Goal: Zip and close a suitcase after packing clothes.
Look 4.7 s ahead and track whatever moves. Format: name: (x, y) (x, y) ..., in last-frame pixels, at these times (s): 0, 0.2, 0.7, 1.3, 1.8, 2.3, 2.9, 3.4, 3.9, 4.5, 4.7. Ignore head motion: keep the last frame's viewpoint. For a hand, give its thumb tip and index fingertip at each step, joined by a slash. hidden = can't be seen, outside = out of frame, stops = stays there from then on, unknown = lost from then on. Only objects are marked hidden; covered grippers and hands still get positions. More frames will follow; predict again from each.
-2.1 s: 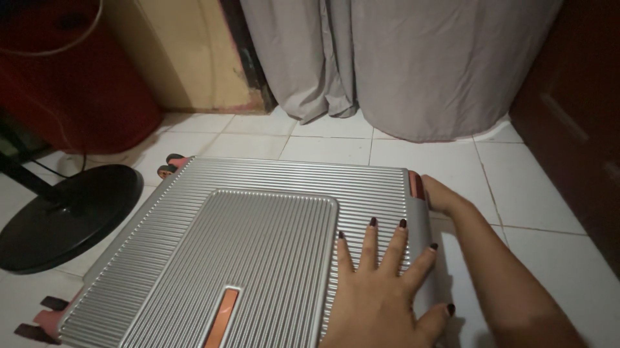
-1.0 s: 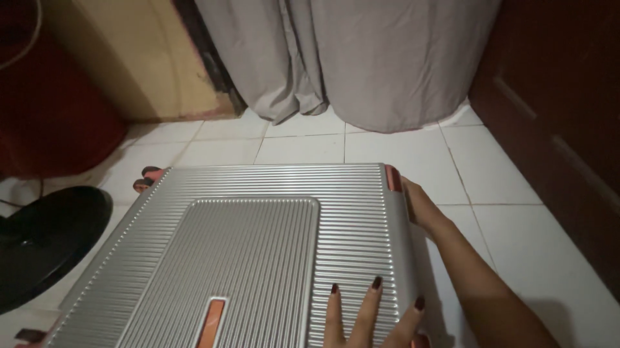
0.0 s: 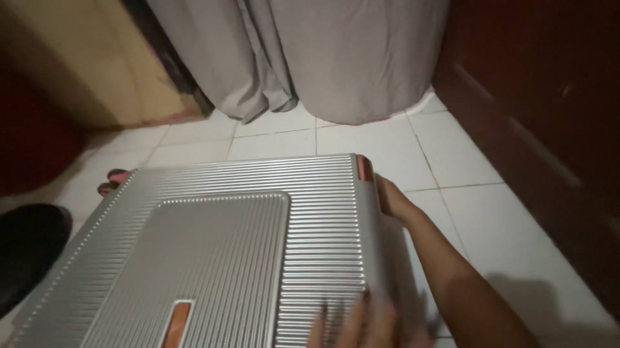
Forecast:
right hand: (367, 175)/(362, 177) (367, 184)/(361, 190) (372, 173)/(357, 169) (370, 174)/(363, 176) (368, 173)/(363, 174) (400, 193)/(395, 192) (406, 236)/(402, 230) (398, 228)/(394, 229) (399, 270)/(390, 273) (416, 314)/(404, 299) (418, 315)/(414, 315)

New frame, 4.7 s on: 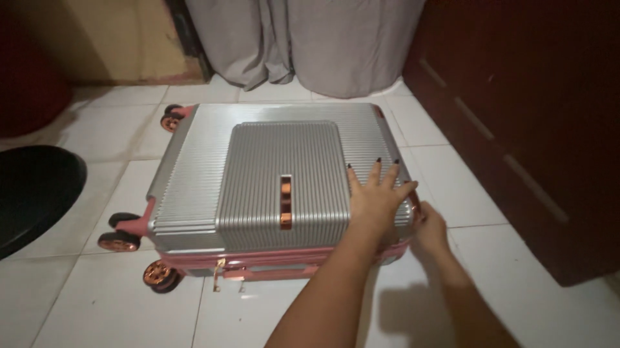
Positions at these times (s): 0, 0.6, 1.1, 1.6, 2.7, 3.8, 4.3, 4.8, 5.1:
left hand: (396, 238)/(415, 183) (413, 233)/(416, 184) (389, 235)/(394, 183) (363, 237)/(376, 189) (363, 237)/(373, 191) (364, 228)/(363, 195) (363, 227)/(362, 198) (247, 266)/(230, 253) (240, 260)/(223, 257)
right hand: (414, 212)/(411, 214) (419, 219)/(419, 220) (423, 208)/(423, 211) (432, 227)/(425, 224) (438, 241)/(430, 236) (434, 229)/(430, 225) (421, 258)/(415, 255) (412, 253)/(413, 249) (409, 256)/(408, 252)

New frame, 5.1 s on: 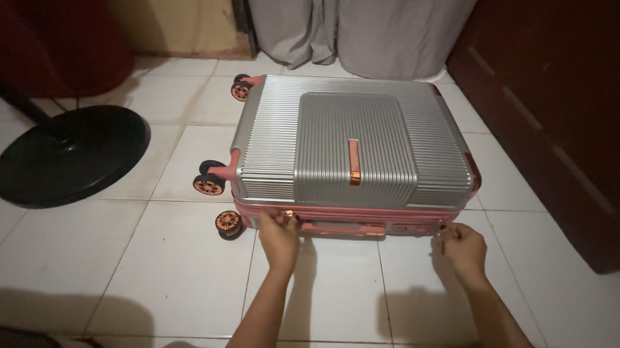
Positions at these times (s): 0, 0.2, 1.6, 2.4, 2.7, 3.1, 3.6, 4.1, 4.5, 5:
left hand: (292, 217)/(277, 213) (291, 220)/(279, 219) (306, 223)/(307, 225) (322, 224)/(322, 226) (329, 225)/(329, 228) (334, 229)/(334, 230) (341, 234)/(341, 235) (343, 244)/(348, 235) (337, 248)/(340, 224) (332, 248)/(337, 223)
right hand: (447, 231)/(444, 228) (447, 232)/(440, 231) (406, 232)/(400, 234) (386, 232)/(380, 236) (372, 233)/(366, 233) (359, 235)/(353, 231) (349, 233)/(341, 236) (354, 242)/(344, 234) (379, 237)/(374, 229) (460, 217)/(452, 215)

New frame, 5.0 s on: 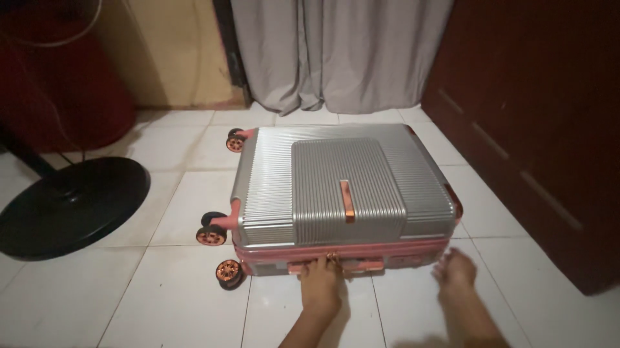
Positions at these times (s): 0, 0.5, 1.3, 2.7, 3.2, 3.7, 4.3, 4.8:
silver and pink hard-shell suitcase: (343, 195) (343, 195) (343, 195) (356, 203) (374, 187) (377, 154) (341, 192) (332, 167)
left hand: (331, 290)/(334, 264) (314, 174)/(298, 166) (281, 196)/(264, 175) (279, 192)/(256, 176) (265, 191)/(252, 183) (241, 197)/(260, 203) (264, 157)/(239, 151) (452, 81)/(362, 13)
right hand: (453, 251)/(446, 249) (448, 218)/(439, 221) (424, 212)/(410, 216) (469, 189)/(457, 198) unknown

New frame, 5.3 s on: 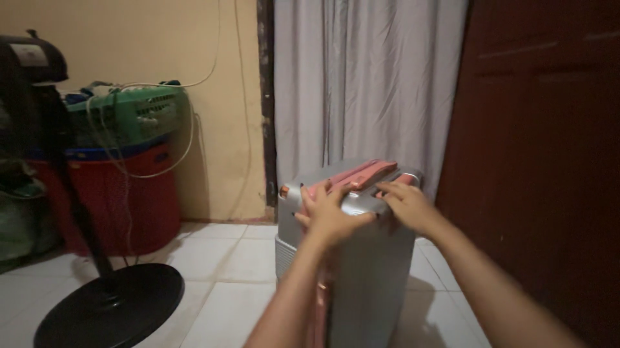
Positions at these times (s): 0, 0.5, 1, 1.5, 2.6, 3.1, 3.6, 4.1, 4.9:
silver and pink hard-shell suitcase: (347, 256) (355, 255) (360, 255) (360, 261) (359, 258) (367, 266) (380, 272) (379, 272) (381, 256)
left hand: (371, 220)/(349, 187) (311, 206)/(317, 178) (287, 194)/(291, 181) (310, 201)/(299, 179) (307, 194)/(297, 172) (309, 180)/(286, 169) (355, 172)/(345, 177) (414, 232)/(384, 177) (351, 189)/(341, 174)
right hand: (388, 195)/(379, 185) (354, 212)/(353, 188) (406, 203)/(413, 174) (415, 199)/(419, 180) (404, 195)/(421, 179) (402, 209)/(427, 199) (445, 192)/(439, 195) (451, 194)/(436, 189) (385, 209)/(378, 194)

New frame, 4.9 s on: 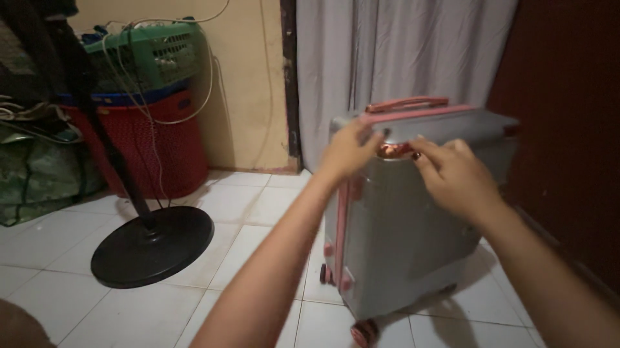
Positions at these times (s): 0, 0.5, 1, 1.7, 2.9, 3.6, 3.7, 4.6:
silver and pink hard-shell suitcase: (412, 213) (413, 209) (403, 209) (393, 208) (383, 207) (377, 212) stops
left hand: (380, 137)/(369, 120) (374, 146)/(370, 122) (351, 143)/(353, 124) (344, 129)/(329, 123) (331, 138)/(318, 120) (329, 143)/(313, 126) stops
right hand: (421, 161)/(413, 143) (474, 171)/(484, 139) (487, 158)/(498, 132) (471, 131)/(472, 117) (433, 154)/(448, 122) (429, 159)/(445, 126) stops

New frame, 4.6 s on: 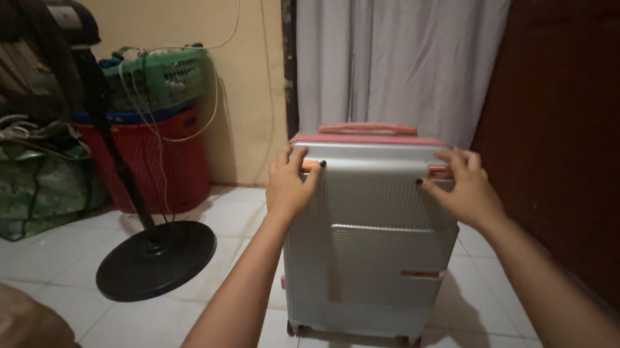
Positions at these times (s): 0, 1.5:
silver and pink hard-shell suitcase: (368, 239) (397, 228)
left hand: (319, 167)/(306, 150) (437, 173)/(422, 153)
right hand: (423, 186)/(440, 151) (463, 157)/(465, 140)

